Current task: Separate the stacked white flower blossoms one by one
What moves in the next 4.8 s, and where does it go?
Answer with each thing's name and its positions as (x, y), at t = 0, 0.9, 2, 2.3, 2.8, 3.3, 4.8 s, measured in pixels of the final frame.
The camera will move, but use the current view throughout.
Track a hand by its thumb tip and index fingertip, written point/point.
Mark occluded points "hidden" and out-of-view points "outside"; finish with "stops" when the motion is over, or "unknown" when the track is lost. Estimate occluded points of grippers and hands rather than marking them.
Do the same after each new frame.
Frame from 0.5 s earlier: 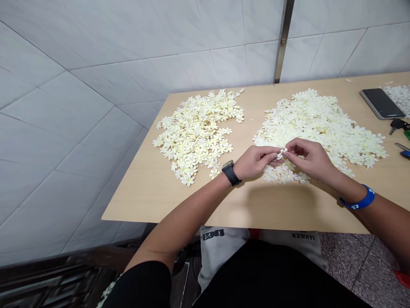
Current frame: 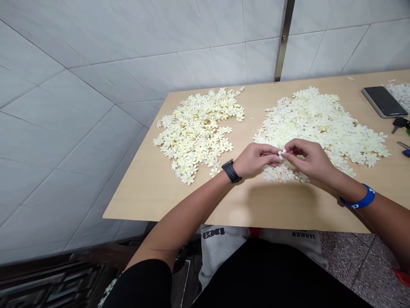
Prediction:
left hand: (285, 159)/(283, 158) (283, 155)/(284, 158) (285, 163)/(279, 166) (279, 162)/(276, 167) (281, 159)/(284, 157) (286, 158)/(286, 159) (284, 158)/(283, 161)

